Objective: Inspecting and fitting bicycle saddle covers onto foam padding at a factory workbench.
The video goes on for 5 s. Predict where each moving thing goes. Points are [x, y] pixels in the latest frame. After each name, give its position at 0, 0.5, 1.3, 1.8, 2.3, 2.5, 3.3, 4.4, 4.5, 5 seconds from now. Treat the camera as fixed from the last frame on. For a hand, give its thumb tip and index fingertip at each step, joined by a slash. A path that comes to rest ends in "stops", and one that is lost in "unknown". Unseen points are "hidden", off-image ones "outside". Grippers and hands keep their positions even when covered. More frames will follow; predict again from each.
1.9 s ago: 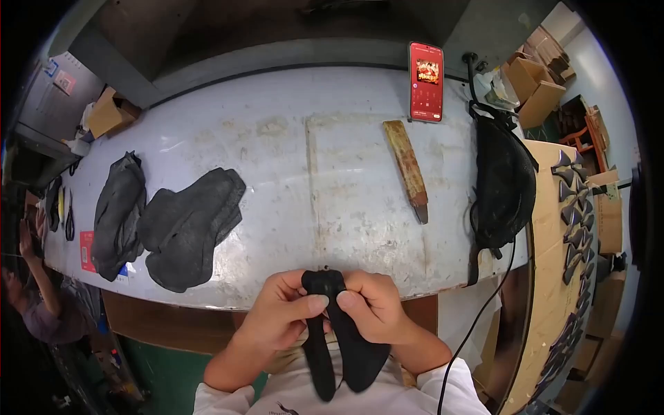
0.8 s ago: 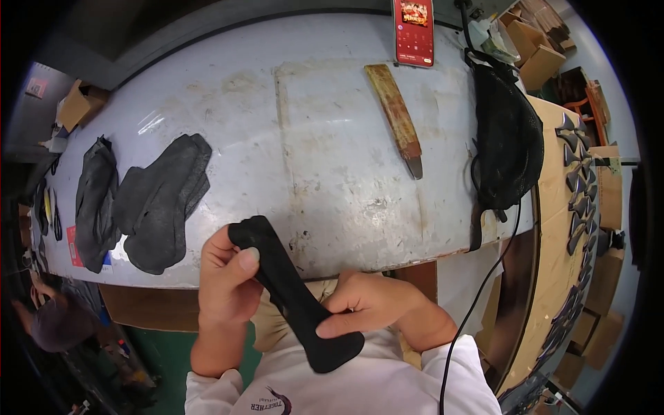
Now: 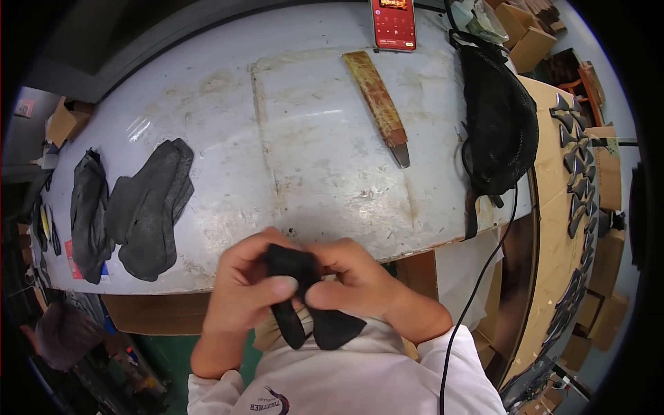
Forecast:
black covered split saddle pad: [309, 301] [310, 285] [285, 327] [280, 308] [270, 279] [267, 275] [264, 237] [238, 299] [240, 297] [243, 302]
left hand: [292, 288]/[293, 252] [284, 271]/[282, 287] [298, 277]/[290, 287] [292, 292]/[283, 301] [260, 248]/[244, 243] [244, 237]/[241, 244] [293, 284]/[305, 302] [290, 322]/[282, 296] [292, 325]/[287, 299] [300, 317]/[301, 287]
right hand: [303, 288]/[302, 291] [312, 294]/[313, 280] [327, 260]/[310, 251] [338, 251]/[344, 223] [308, 286]/[275, 249] [308, 284]/[274, 249] [317, 241]/[294, 199] [311, 276]/[334, 283] [312, 274]/[333, 288] [307, 278]/[324, 303]

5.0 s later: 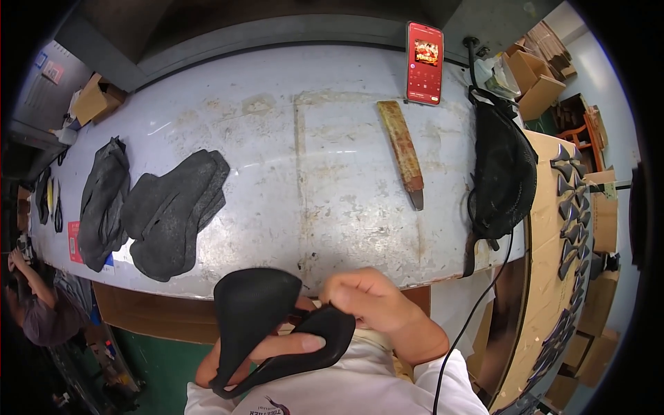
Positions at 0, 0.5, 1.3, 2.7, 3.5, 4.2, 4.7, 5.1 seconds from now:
black covered split saddle pad: [265, 313] [258, 317] [294, 310] [319, 274] [348, 300] [364, 275] [348, 297] [330, 327]
left hand: [320, 330]/[320, 305] [313, 321]/[312, 296] [277, 273]/[294, 264] [274, 263]/[269, 272] [328, 292]/[315, 300] [320, 280]/[307, 296] [314, 284]/[316, 290] [311, 294]/[318, 304]
right hand: [329, 297]/[339, 321] [338, 281]/[340, 300] [330, 307]/[313, 302] [377, 262]/[388, 249] [336, 317]/[347, 267] [328, 318]/[334, 268] [336, 310]/[335, 273] [340, 327]/[337, 257]

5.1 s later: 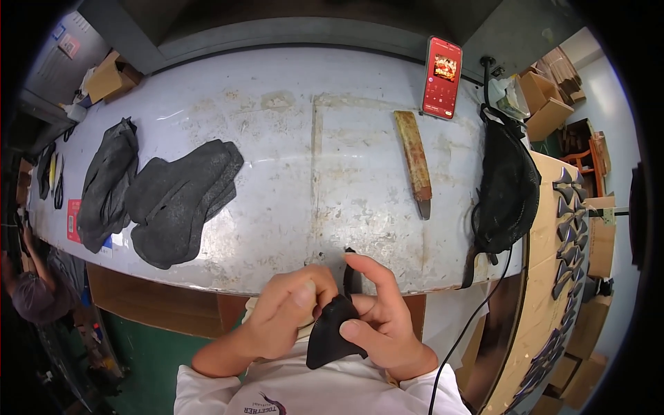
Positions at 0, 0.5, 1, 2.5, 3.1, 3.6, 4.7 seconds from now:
black covered split saddle pad: [336, 326] [343, 322] [340, 320] [358, 275] [370, 265] [287, 181] [422, 214]
left hand: [321, 292]/[326, 303] [327, 289]/[321, 306] [327, 282]/[327, 293] [363, 296]/[355, 275] [325, 267]/[343, 312] [251, 245]/[298, 258] [301, 311]/[309, 251]
right hand: [346, 326]/[348, 258] [351, 319]/[363, 253] [348, 325]/[345, 252] [387, 245]/[385, 209] [473, 231]/[432, 204] [319, 312]/[334, 269] [340, 302]/[347, 255]

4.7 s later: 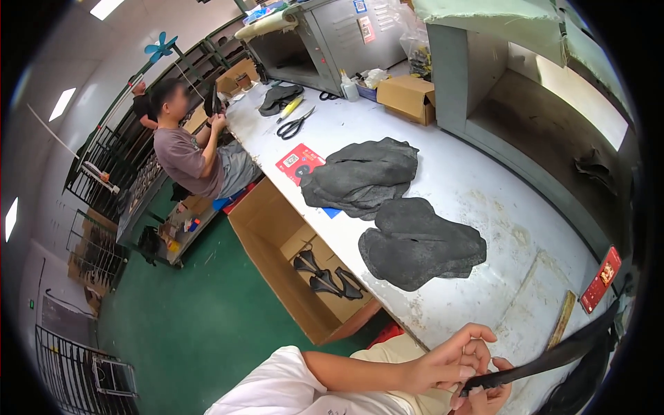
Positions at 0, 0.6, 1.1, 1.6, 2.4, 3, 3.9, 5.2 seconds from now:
black covered split saddle pad: [550, 358] [347, 301] hidden hidden hidden hidden hidden hidden
bare black split saddle foam pad: hidden hidden hidden hidden hidden [534, 391] [471, 340] [488, 336]
left hand: [468, 372]/[489, 342] [475, 353]/[485, 351] [495, 362]/[496, 365] [473, 349]/[474, 347] [482, 358]/[482, 356] [514, 397]/[535, 345] [457, 347]/[463, 343] [451, 365]/[485, 326]
right hand: [474, 384]/[495, 360] [392, 383]/[404, 356] [438, 412]/[440, 405] unknown

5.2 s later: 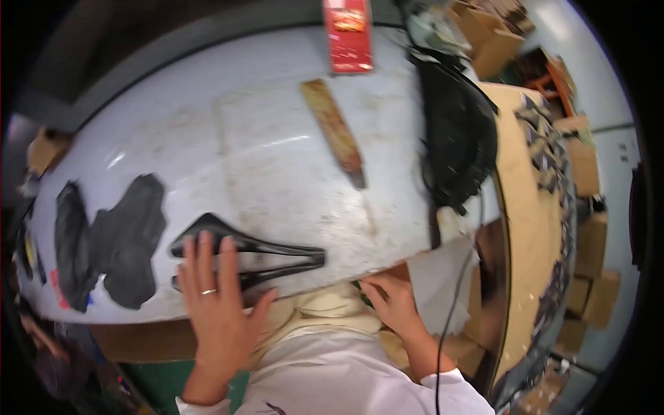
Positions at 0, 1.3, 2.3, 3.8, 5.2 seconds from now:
bare black split saddle foam pad: [237, 254] [227, 266] [227, 266] [227, 266] [261, 260]
black saddle cover sheet: [128, 241] [118, 248] [131, 238] [317, 294] [260, 266]
left hand: [266, 293]/[230, 243] [158, 203]/[148, 203] [85, 266]/[87, 259] [298, 324]/[312, 270] [238, 307]/[203, 246]
right hand: [369, 288]/[369, 282] [239, 340]/[250, 334] [181, 239]/[169, 227] [464, 360]/[450, 351] [349, 250]/[358, 253]

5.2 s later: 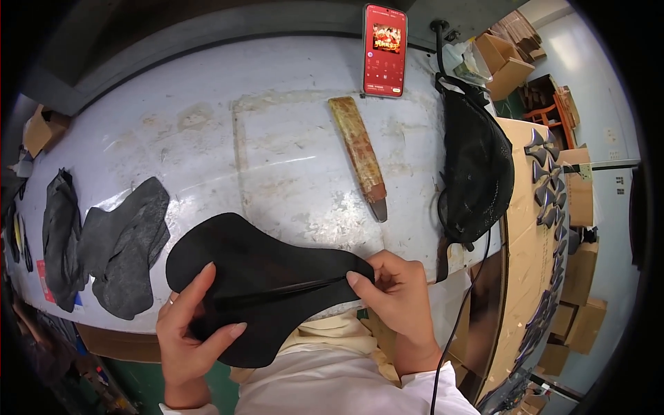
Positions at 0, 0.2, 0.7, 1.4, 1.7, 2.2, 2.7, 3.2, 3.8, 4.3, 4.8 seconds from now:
bare black split saddle foam pad: [272, 292] [271, 290] [269, 285] hidden hidden hidden hidden [213, 384] [226, 375] [224, 372] [239, 387]
black saddle cover sheet: [261, 288] [259, 288] [257, 284] [260, 282] [264, 270] [237, 323] [305, 373] [222, 317] [236, 322] [235, 320] [251, 332]
left hand: [241, 333]/[204, 269] [237, 333]/[200, 267] [236, 329]/[205, 266] [233, 321]/[187, 279] [232, 310]/[188, 271] [208, 352]/[198, 325] outside [295, 413]/[306, 406] unknown
right hand: [355, 278]/[364, 281] [352, 279]/[361, 284] [349, 277]/[362, 282] [352, 265]/[349, 261] [359, 250]/[354, 254] [380, 268]/[355, 279] [342, 337]/[311, 300] [337, 332]/[363, 309] [347, 352]/[368, 309] [357, 352]/[371, 299] [361, 349]/[374, 305]

